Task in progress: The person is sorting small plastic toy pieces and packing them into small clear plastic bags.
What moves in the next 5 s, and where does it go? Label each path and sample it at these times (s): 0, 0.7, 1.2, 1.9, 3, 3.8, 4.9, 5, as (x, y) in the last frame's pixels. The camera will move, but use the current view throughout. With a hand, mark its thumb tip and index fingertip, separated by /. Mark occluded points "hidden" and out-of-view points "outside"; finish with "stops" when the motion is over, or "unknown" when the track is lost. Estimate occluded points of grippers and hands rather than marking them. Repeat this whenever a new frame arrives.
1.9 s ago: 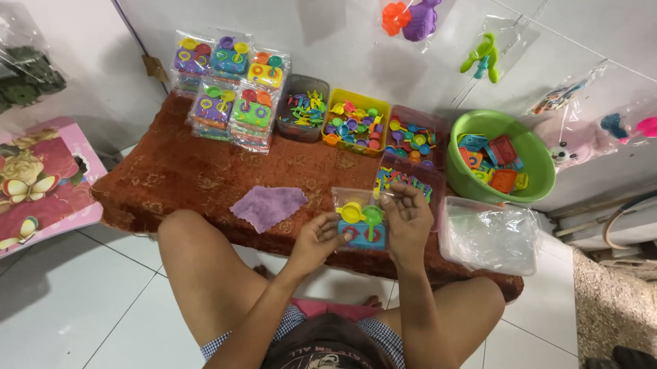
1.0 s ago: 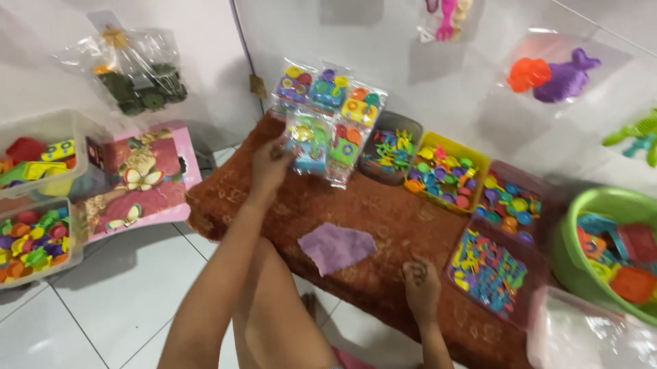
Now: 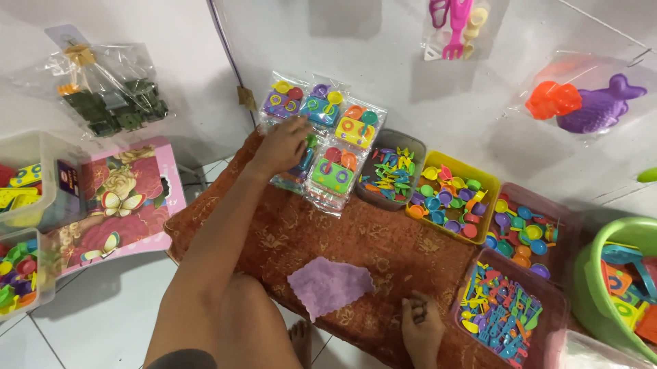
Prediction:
purple and white cloth: (328, 286) (322, 273) (354, 254) (373, 309) outside outside (398, 343) (393, 348)
orange toy stove: (650, 324) (650, 324) (650, 324) outside (414, 359) (405, 356) hidden hidden
left hand: (303, 143)/(311, 127) (380, 287)/(360, 274) (351, 255)/(354, 247) (369, 333)/(369, 306) (416, 368)/(412, 341) outside/(408, 341) (390, 364)/(398, 348) (388, 367)/(400, 338)
right hand: (405, 304)/(413, 295) (408, 299)/(413, 290) (437, 310)/(435, 299) outside outside/(429, 367) outside outside outside

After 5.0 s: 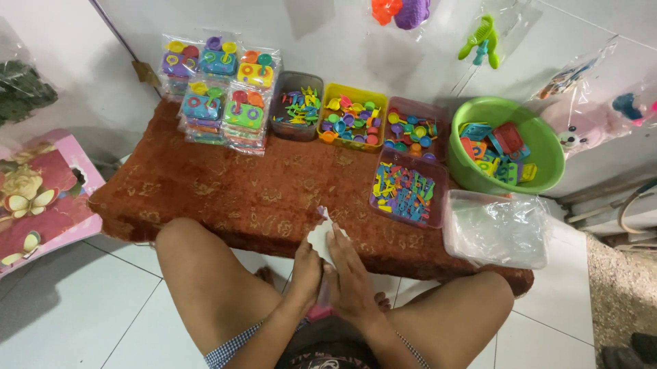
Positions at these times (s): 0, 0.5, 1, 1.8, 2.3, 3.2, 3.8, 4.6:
purple and white cloth: (322, 239) (331, 229) (325, 239) (319, 238) (326, 231) stops
orange toy stove: hidden (335, 254) (327, 258) (314, 265) (325, 258) (332, 254) (324, 257) (306, 226)
left hand: (318, 247)/(325, 228) (328, 249)/(343, 242) (321, 250)/(335, 257) (303, 257)/(317, 260) (322, 260)/(323, 234) (338, 267)/(326, 232) (317, 253)/(325, 240) (310, 248)/(308, 219)
right hand: (327, 266)/(328, 234) (347, 247)/(337, 224) (330, 266)/(321, 237) (328, 266)/(316, 237) (335, 253)/(333, 226) (344, 255)/(333, 233) (337, 260)/(326, 234) (328, 269)/(316, 243)

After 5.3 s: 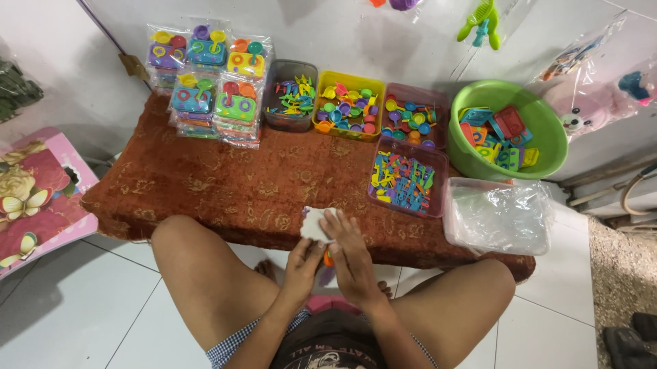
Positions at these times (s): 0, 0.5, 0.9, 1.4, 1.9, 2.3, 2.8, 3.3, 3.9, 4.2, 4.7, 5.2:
purple and white cloth: (318, 225) (326, 220) (323, 223) (322, 224) (323, 223) (328, 226) (323, 231) (313, 244) (314, 244) (323, 238) (322, 224) (324, 231)
orange toy stove: (327, 256) (332, 239) (329, 254) (322, 251) (327, 252) (325, 248) (312, 242) (294, 236) (300, 230) (317, 245) (328, 253) (322, 249)
left hand: (322, 247)/(327, 244) (333, 258)/(326, 227) (321, 247)/(325, 241) (315, 240)/(309, 213) (312, 239)/(327, 230) (312, 241)/(320, 218) (298, 231)/(309, 212) (283, 231)/(300, 220) (293, 233)/(303, 216) (306, 231)/(316, 220) (317, 245)/(320, 232) (338, 254)/(323, 226)
right hand: (333, 245)/(320, 220) (346, 234)/(333, 214) (334, 245)/(321, 220) (332, 255)/(320, 229) (341, 241)/(334, 217) (344, 240)/(338, 216) (337, 253)/(324, 240) (328, 265)/(315, 250) (329, 257)/(314, 254) (339, 248)/(321, 239) (339, 237)/(326, 218) (341, 242)/(329, 221)

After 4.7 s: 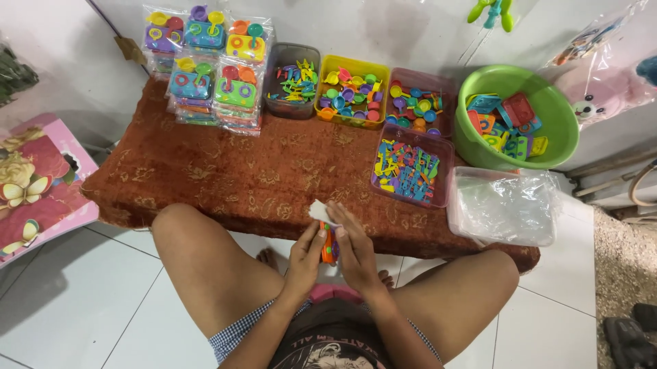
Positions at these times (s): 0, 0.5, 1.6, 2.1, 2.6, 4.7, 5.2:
purple and white cloth: (322, 214) (324, 221) (311, 226) (335, 208) (337, 213) (336, 203) (336, 204)
orange toy stove: (328, 243) (323, 239) (288, 216) (324, 225) (333, 229) hidden hidden
left hand: (317, 235)/(320, 221) (339, 244)/(323, 216) (288, 220)/(279, 203) (323, 233)/(324, 219) (331, 237)/(339, 222) (324, 203)/(323, 191) (324, 206)/(317, 195)
right hand: (340, 227)/(326, 208) (342, 232)/(329, 211) (320, 249)/(313, 225) (334, 237)/(331, 214) (342, 235)/(337, 215) unknown

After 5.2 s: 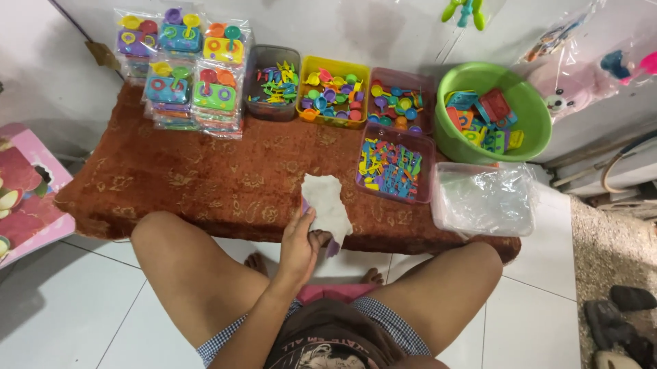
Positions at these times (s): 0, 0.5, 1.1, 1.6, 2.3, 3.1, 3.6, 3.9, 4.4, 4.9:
purple and white cloth: (326, 206) (327, 212) (337, 214) (327, 220) (323, 223) (341, 232) (338, 230) (327, 243) (326, 243) (327, 231)
orange toy stove: hidden hidden (316, 217) (316, 207) (313, 207) (318, 216) (319, 222) (318, 224) (319, 233) (317, 232)
left hand: (315, 208)/(308, 197) (306, 224)/(325, 216) (312, 221)/(326, 214) (312, 223)/(330, 220) (307, 222)/(325, 224) (311, 221)/(314, 209) (313, 220)/(313, 212) (314, 221)/(314, 211) (314, 222)/(324, 235) (311, 223)/(322, 250)
right hand: outside/(334, 320) (324, 250)/(316, 224) (350, 229)/(333, 239) (339, 233)/(322, 227) (334, 236)/(320, 222) (365, 223)/(348, 228) (362, 229)/(345, 223) (336, 241)/(328, 234) (329, 249)/(320, 241) (329, 247)/(322, 235)

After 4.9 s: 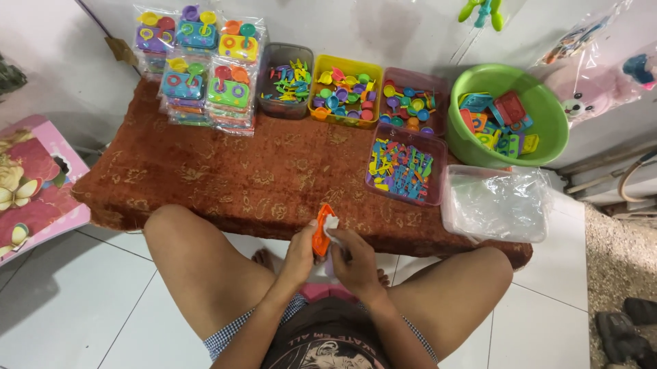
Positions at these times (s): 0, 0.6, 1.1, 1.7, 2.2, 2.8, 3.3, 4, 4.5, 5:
purple and white cloth: (332, 230) (332, 237) (336, 225) (334, 230) (339, 224) (328, 213) (325, 215) (336, 213) (338, 214) (342, 220)
orange toy stove: (322, 231) (323, 230) (325, 235) (324, 232) (323, 236) (330, 240) (328, 250) (329, 255) (323, 256) (329, 247)
left hand: (316, 221)/(327, 248) (316, 226)/(331, 248) (320, 231)/(334, 246) (315, 227)/(333, 235) (313, 230)/(329, 244) (324, 235)/(338, 237) (324, 230)/(327, 256) (327, 234)/(331, 226) (319, 232)/(330, 226) (322, 237)/(330, 216)
right hand: (334, 245)/(327, 234) (332, 245)/(324, 238) (335, 239)/(329, 229) (343, 242)/(328, 234) (340, 235)/(332, 234) (341, 229)/(340, 220) (340, 229)/(336, 222) (336, 231)/(337, 218) (321, 244)/(325, 230) (330, 237)/(331, 232)

